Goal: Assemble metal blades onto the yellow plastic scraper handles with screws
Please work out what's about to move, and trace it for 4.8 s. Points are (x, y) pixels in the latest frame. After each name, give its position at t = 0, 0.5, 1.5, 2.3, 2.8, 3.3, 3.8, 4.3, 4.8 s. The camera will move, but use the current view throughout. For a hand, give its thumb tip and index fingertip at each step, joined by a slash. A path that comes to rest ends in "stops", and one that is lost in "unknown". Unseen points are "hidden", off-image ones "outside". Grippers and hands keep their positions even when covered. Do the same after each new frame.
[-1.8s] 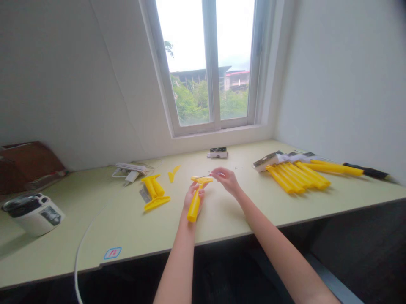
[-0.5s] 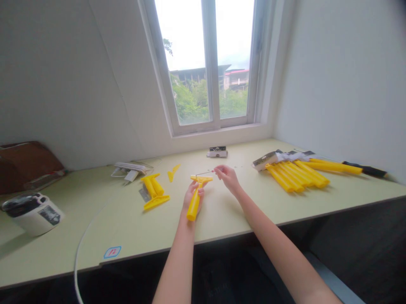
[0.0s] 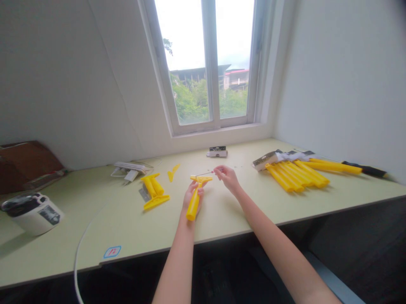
left hand: (198, 184)/(199, 178) (198, 184)/(198, 178) (200, 185)/(199, 177) (201, 185)/(199, 178) (200, 185)/(199, 178) (201, 185)/(199, 178) (201, 184)/(199, 178) (200, 184)/(198, 178) (193, 183)/(190, 181)

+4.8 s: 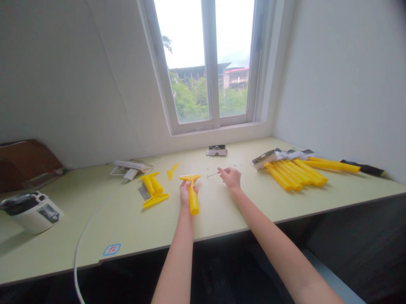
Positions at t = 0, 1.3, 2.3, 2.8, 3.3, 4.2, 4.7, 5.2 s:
small thin screwdriver: (218, 172) (211, 169) (207, 170) (217, 168) (214, 168) stops
right hand: (218, 167)/(221, 173) (213, 175)/(212, 176) (207, 175)/(206, 177) (217, 165)/(216, 163) (217, 164)/(218, 165) (216, 165)/(216, 166) (214, 166)/(216, 168) (214, 167)/(216, 162)

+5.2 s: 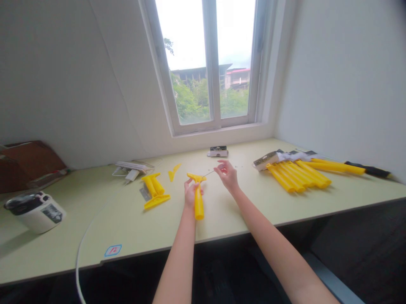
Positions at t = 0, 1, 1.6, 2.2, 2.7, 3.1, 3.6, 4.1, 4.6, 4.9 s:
right hand: (215, 168)/(217, 163) (223, 163)/(219, 166) stops

